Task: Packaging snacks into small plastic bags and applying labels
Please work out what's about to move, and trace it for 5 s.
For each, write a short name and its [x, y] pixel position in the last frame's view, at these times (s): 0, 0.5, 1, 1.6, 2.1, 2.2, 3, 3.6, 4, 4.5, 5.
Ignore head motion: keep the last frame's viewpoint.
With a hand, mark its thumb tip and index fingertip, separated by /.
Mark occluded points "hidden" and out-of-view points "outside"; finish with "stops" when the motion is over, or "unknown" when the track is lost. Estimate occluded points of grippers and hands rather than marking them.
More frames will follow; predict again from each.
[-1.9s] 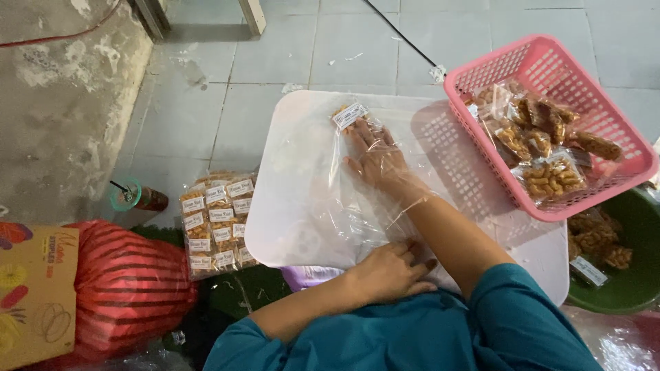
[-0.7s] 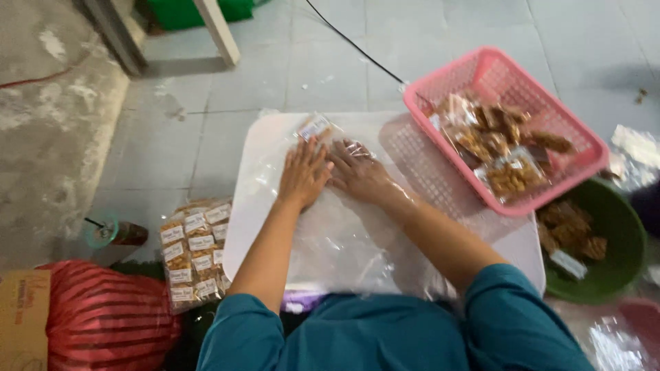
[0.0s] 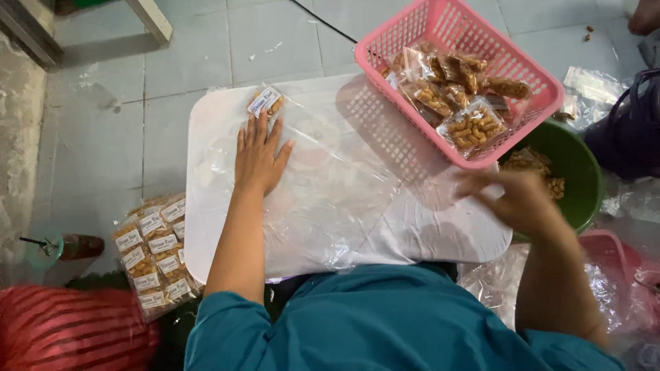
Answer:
small labeled snack packet: [472, 128] [466, 133] [469, 134] [415, 108] [378, 99] [405, 75] [393, 96] [371, 98] [355, 110] [349, 129] [361, 135]
left hand: [291, 143]/[277, 118] [295, 144]/[279, 119] [341, 162]/[329, 123] [387, 143]/[375, 107] [357, 90]/[338, 81] [389, 103]/[358, 75] [383, 119]/[370, 82] [378, 122]/[341, 73] [329, 100]/[343, 74] [325, 99]/[343, 83] [349, 103]/[365, 82]
right hand: [468, 193]/[457, 176] [482, 137]/[496, 109] [476, 144]/[488, 108] [435, 132]/[439, 109] [384, 113]/[394, 88] [392, 82]/[410, 67] [391, 128]/[395, 83] [364, 108]/[379, 84] [357, 137]/[369, 86] [365, 132]/[356, 102] [368, 121]/[367, 113]

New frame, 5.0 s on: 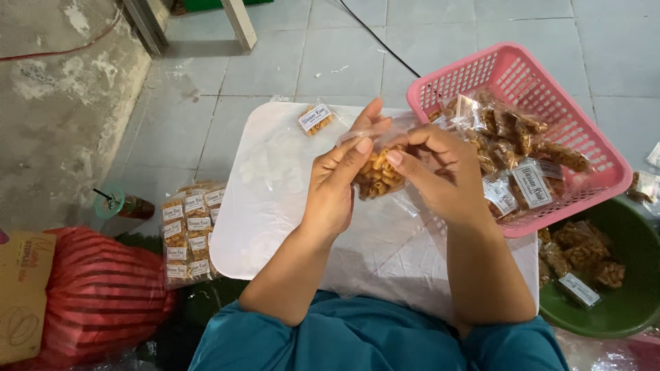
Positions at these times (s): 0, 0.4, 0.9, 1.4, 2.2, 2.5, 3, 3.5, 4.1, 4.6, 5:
small labeled snack packet: [379, 170] [387, 174] [384, 173] [389, 172] [376, 197] [372, 201] [355, 180] [376, 149] [355, 150] [355, 160] [374, 164]
left hand: [369, 140]/[390, 122] [380, 153]/[382, 138] [404, 184]/[391, 149] [407, 181]/[402, 165] [359, 167]/[366, 166] [351, 170]/[370, 162] [337, 157]/[354, 146] [365, 166]/[363, 155] [363, 168]/[347, 155] [338, 164]/[348, 153] [360, 174]/[369, 163]
right hand: [390, 158]/[391, 150] [399, 151]/[405, 154] [399, 143]/[403, 149] [392, 146]/[382, 138] [371, 177]/[358, 172] [370, 191]/[360, 184] [360, 191]/[347, 156] [374, 155]/[390, 110] [368, 157]/[393, 126] [367, 158]/[384, 120] [389, 164]/[402, 132]

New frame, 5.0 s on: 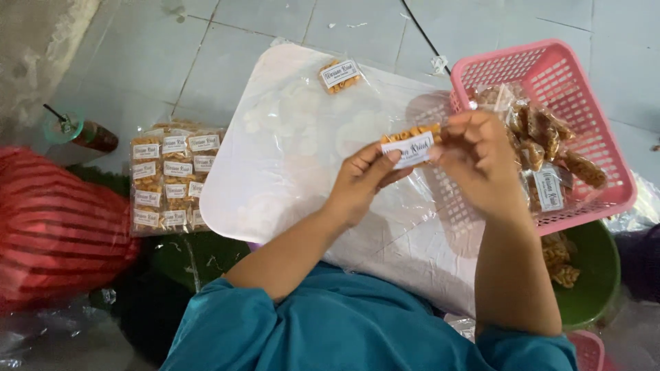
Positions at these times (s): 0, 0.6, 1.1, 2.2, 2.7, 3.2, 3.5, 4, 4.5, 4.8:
large clear plastic bag: [338, 157] [347, 152] [344, 156] [340, 156] [342, 155] [339, 151] [338, 148] [351, 160] stops
small labeled snack packet: [410, 146] [457, 205] [414, 221] hidden [328, 141] [300, 98] [300, 85] [311, 84] [325, 84] [326, 85]
left hand: [394, 154]/[402, 144] [391, 233]/[398, 187] [386, 198]/[397, 175] [390, 198]/[401, 168] [399, 197]/[411, 164] [398, 192]/[409, 157] [400, 197]/[411, 159] [332, 122]/[327, 94] [334, 130]/[325, 100] [334, 126]/[321, 94]
right hand: [431, 149]/[451, 118] [462, 212]/[475, 207] [424, 226]/[429, 217] [390, 228]/[382, 205] [339, 178]/[337, 153] [307, 148]/[310, 109] [306, 136]/[312, 98] [319, 138]/[323, 108] [400, 237]/[395, 204] [538, 193]/[534, 184]

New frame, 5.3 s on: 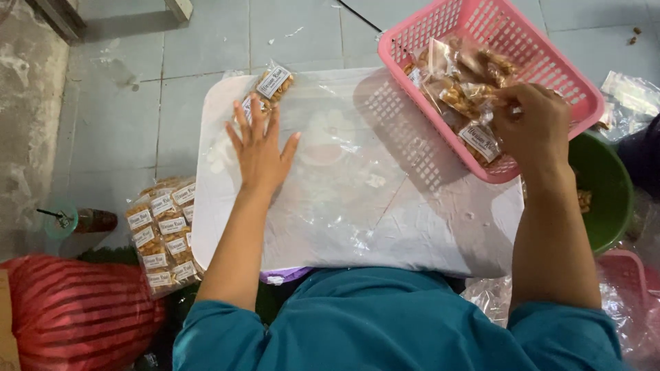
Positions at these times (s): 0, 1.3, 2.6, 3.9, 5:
small labeled snack packet: [483, 101] [383, 130] [405, 99] [354, 106] [346, 107]
left hand: [298, 135]/[275, 106] [373, 110]/[369, 101] [395, 103]/[392, 75] [326, 78]/[332, 79] [313, 78]/[320, 83]
right hand: [502, 107]/[500, 97] [380, 159]/[384, 117] [393, 101]/[404, 72] [384, 107]/[390, 88] [386, 117]/[398, 88]

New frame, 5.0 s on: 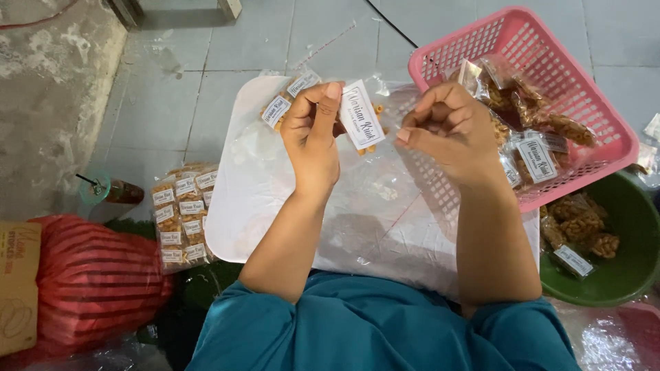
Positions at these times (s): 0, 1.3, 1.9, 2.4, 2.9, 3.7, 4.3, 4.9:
small labeled snack packet: [362, 116] [394, 122] [373, 119] [375, 129] [388, 165] [355, 151] [368, 133] [379, 141]
left hand: [332, 86]/[339, 91] [383, 115]/[361, 83] [345, 101]/[361, 90] [350, 105]/[366, 88] [380, 136]/[393, 131] [342, 123]/[353, 128] [358, 145]/[356, 128] [376, 151]/[367, 139]
right hand: [402, 131]/[418, 103] [395, 117]/[396, 107] [371, 137]/[397, 79] [366, 160]/[377, 101] [411, 120]/[403, 83] [360, 156]/[360, 147] [393, 121]/[384, 134] [386, 118]/[389, 121]

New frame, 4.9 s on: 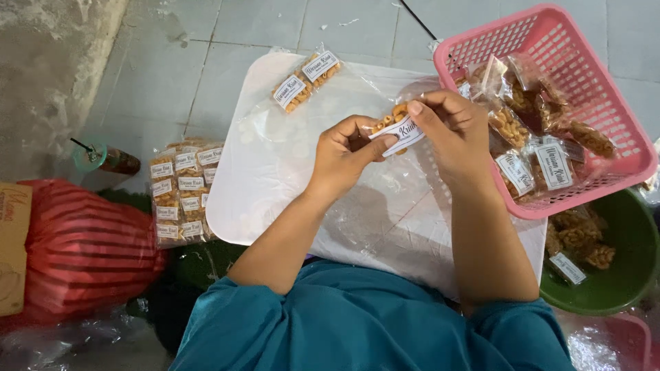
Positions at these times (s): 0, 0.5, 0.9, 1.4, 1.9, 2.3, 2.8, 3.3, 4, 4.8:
large clear plastic bag: [338, 157] [338, 157] [338, 157] [338, 157] [339, 154] [341, 154] [337, 152] [336, 154] [326, 147] [324, 146]
small labeled snack packet: [397, 130] [385, 132] [372, 125] [413, 167] [447, 206] [422, 209] [420, 212] [373, 183] [325, 154] [277, 123]
left hand: [393, 140]/[383, 126] [382, 137]/[373, 131] [370, 134]/[364, 134] [410, 169]/[400, 171] [399, 219]/[400, 184] [393, 199]/[404, 178] [389, 190]/[402, 173] [392, 184]/[406, 163] [389, 183]/[401, 154] [390, 186]/[404, 158]
right hand: [409, 105]/[410, 110] [400, 118]/[407, 89] [400, 144]/[377, 140] [419, 184]/[413, 180] [456, 220]/[454, 218] [434, 224]/[432, 221] [433, 223]/[428, 220] [397, 199]/[395, 196] [355, 180]/[340, 159] [307, 151]/[288, 132]

